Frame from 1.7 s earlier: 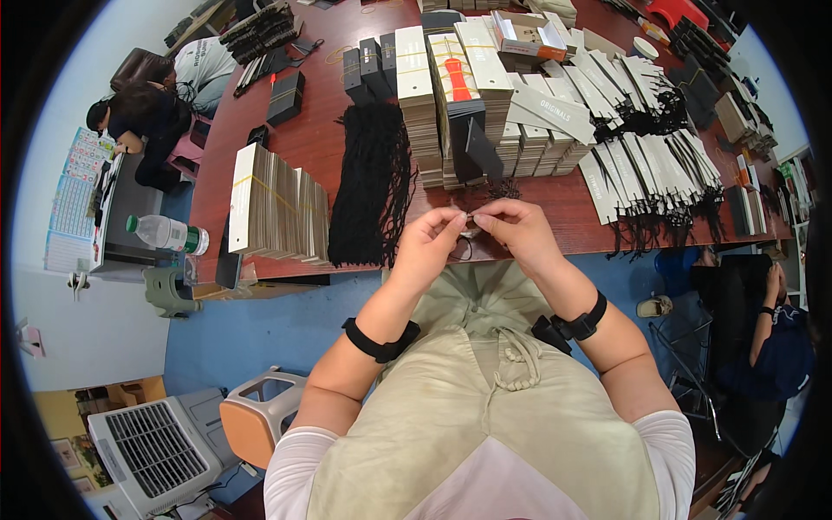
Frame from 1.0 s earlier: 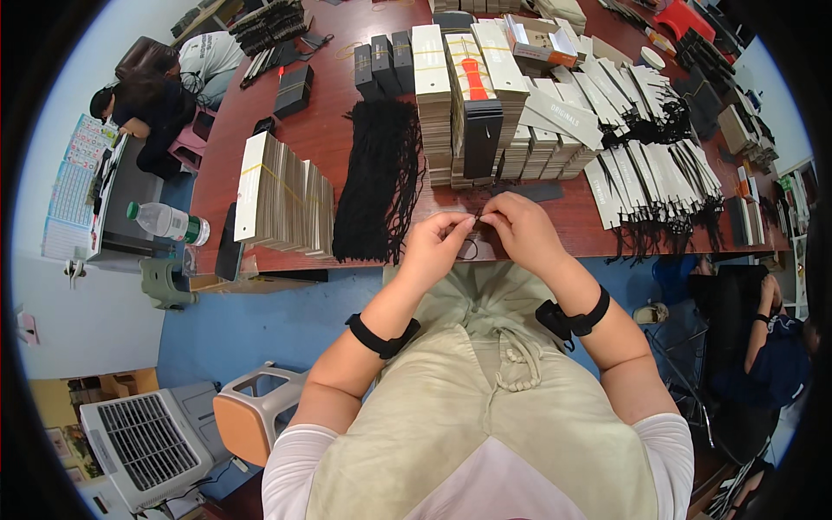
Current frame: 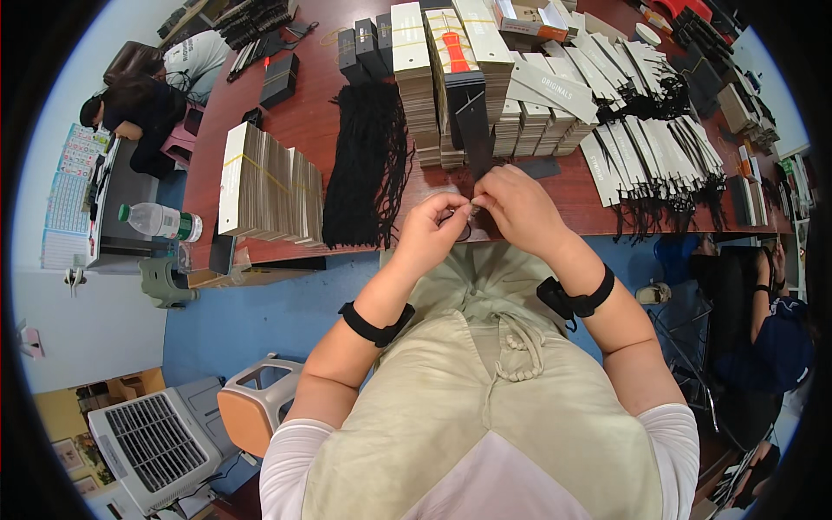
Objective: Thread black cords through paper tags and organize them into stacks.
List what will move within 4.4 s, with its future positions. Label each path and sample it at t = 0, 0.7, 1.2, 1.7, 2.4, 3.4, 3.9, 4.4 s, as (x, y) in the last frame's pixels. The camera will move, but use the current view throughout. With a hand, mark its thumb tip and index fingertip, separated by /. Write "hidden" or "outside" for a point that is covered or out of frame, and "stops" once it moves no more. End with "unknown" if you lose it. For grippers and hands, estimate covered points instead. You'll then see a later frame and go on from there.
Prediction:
black paper tag: (474, 138) (506, 201) (506, 203) (509, 202) (511, 199) (484, 141) (471, 146) (468, 125)
black cord: (467, 224) (456, 221) (449, 226) stops
left hand: (468, 211)/(470, 206) (451, 209)/(452, 206) (445, 205)/(448, 205) (447, 211)/(448, 210) (446, 217)/(446, 215) (449, 220)/(450, 219) stops
right hand: (482, 200)/(488, 195) (508, 156)/(524, 156) (529, 197)/(521, 181) (539, 187)/(534, 170) (521, 179)/(552, 163) (475, 126)/(492, 105) (459, 128)/(492, 117) (553, 165)/(553, 152)

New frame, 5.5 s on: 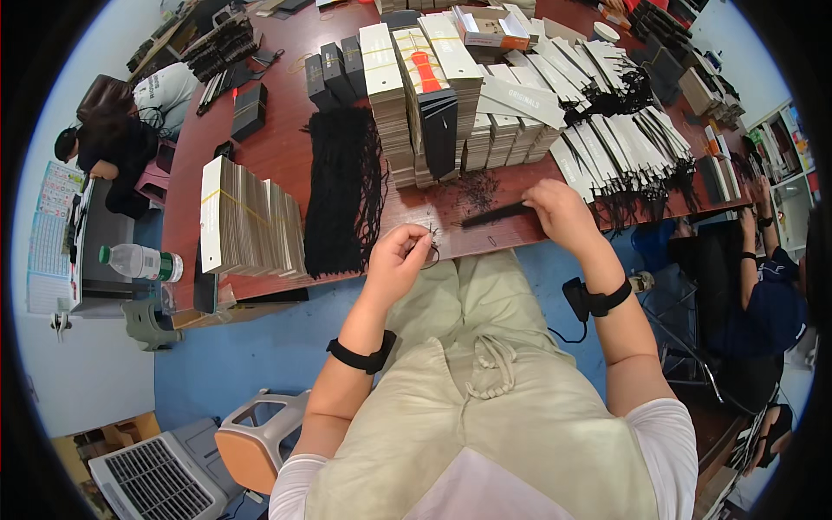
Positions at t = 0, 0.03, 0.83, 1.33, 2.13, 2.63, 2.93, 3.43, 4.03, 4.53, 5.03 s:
black paper tag: (495, 214) (492, 205) (493, 207) (455, 155) (441, 138) stops
black cord: (432, 247) (431, 247) (433, 246) (435, 243) (440, 221) (448, 227) (452, 228) (443, 250) (448, 220) stops
left hand: (429, 241)/(429, 240) (429, 241)/(429, 240) (429, 239)/(429, 238) (429, 240)/(431, 239) (436, 227)/(440, 224) (442, 234)/(445, 228) (445, 235)/(449, 231) (430, 245)/(426, 248) (440, 228)/(439, 226) (434, 226)/(431, 221) (446, 242)/(448, 234)
right hand: (536, 208)/(532, 203) (535, 204)/(531, 199) (520, 199)/(519, 185) (454, 139)/(462, 125) (448, 219)/(443, 214) (454, 229)/(443, 222) (455, 226)/(452, 222) (454, 248)/(452, 241) (447, 229)/(453, 224) (449, 217)/(456, 216) (450, 219)/(460, 216)

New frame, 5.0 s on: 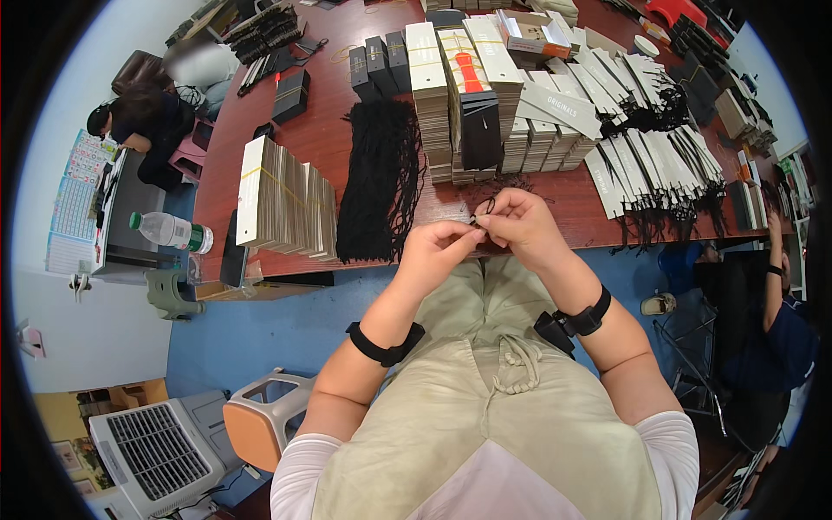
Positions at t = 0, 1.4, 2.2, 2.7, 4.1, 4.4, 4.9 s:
black cord: (484, 213) (487, 218) (474, 229) (477, 230) (472, 203) (489, 150) (479, 132)
white paper tag: (560, 107) (560, 107) (560, 107) (560, 107) (500, 147) (489, 134) (483, 136)
left hand: (476, 239)/(479, 232) (467, 229)/(472, 222) (460, 234)/(463, 233) (465, 229)/(470, 238) (463, 208)/(477, 218) (473, 173)/(487, 180) (468, 155)/(473, 154)
right hand: (482, 217)/(493, 216) (485, 230)/(496, 229) (487, 234)/(487, 235) (490, 232)/(490, 234) (514, 166)/(523, 152) (493, 163)/(503, 156) (483, 164)/(504, 160)

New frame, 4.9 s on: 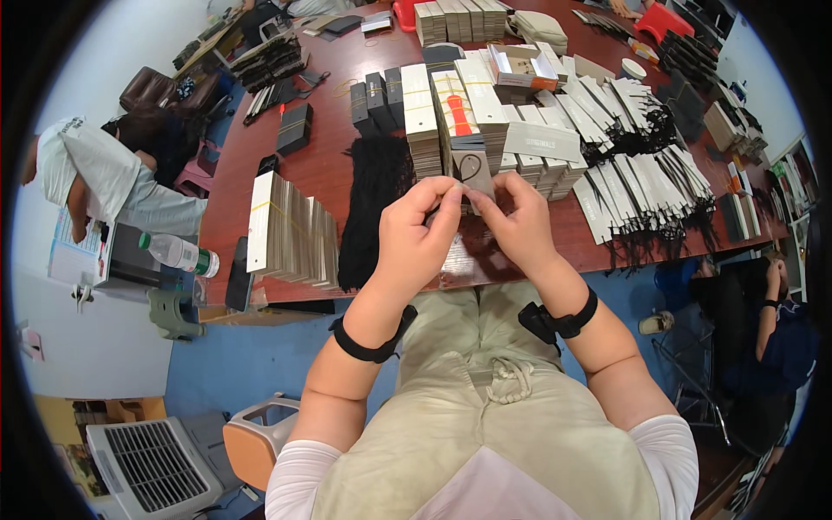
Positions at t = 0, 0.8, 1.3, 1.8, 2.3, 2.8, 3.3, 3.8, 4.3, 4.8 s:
black cord: (468, 170) (462, 204) (456, 202) (452, 208) (448, 221) (466, 231) (483, 217) (473, 247) (471, 248) (634, 257)
white paper tag: (472, 174) (482, 184) (455, 221) (464, 208) (446, 243) (457, 255) (452, 261) (456, 267) (462, 260) (606, 220)
left hand: (457, 193)/(462, 192) (451, 213)/(450, 215) (450, 230)/(454, 230) (421, 230)/(421, 218) (431, 229)/(432, 207) (462, 266)/(456, 229) (463, 271)/(456, 236) (462, 283)/(461, 248) (460, 262)/(466, 230) (467, 297)/(465, 269)
right hand: (472, 200)/(492, 194) (481, 201)/(497, 193) (464, 186)/(457, 190) (515, 171)/(497, 158) (450, 232)/(440, 213) (478, 220)/(471, 214) (507, 203)/(503, 206) (482, 222)/(478, 233) (485, 240)/(488, 228) (633, 239)/(632, 235)

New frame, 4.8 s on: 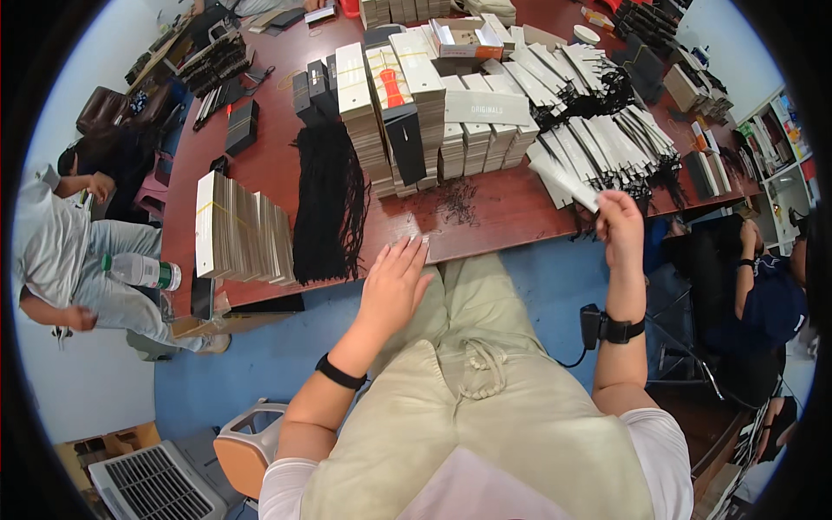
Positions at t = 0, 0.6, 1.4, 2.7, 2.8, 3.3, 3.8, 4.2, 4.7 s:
left hand: (428, 275)/(423, 246) (385, 266)/(382, 245) (475, 346)/(477, 338) (371, 361)/(374, 347) (385, 370)/(388, 361) (357, 412)/(354, 398) (377, 419)/(371, 409) (376, 421)/(370, 411) (313, 392)/(310, 381)
right hand: (596, 199)/(595, 196) (494, 304)/(488, 292) (477, 331)/(469, 326) (522, 308)/(512, 302) (521, 283)/(510, 277) (501, 243)/(487, 229) stops

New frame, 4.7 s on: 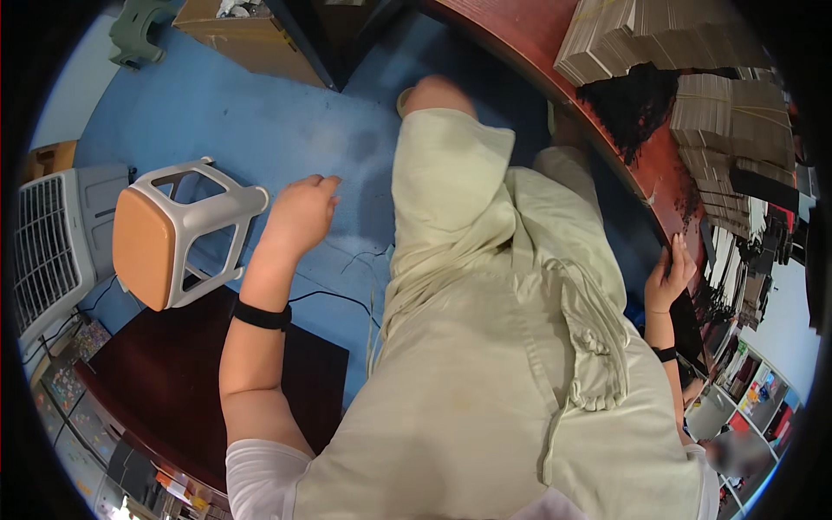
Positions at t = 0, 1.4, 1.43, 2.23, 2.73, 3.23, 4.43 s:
left hand: (333, 203)/(337, 184) (337, 261)/(336, 241) (334, 259)/(333, 239) (372, 244)/(369, 222) (361, 259)/(358, 236) (371, 257)/(369, 233) (499, 232)/(498, 227)
right hand: (668, 251)/(677, 236) (662, 254)/(672, 235) (659, 252)/(669, 232) (657, 261)/(668, 242) (657, 261)/(667, 243) (657, 263)/(667, 244) (583, 296)/(574, 293)

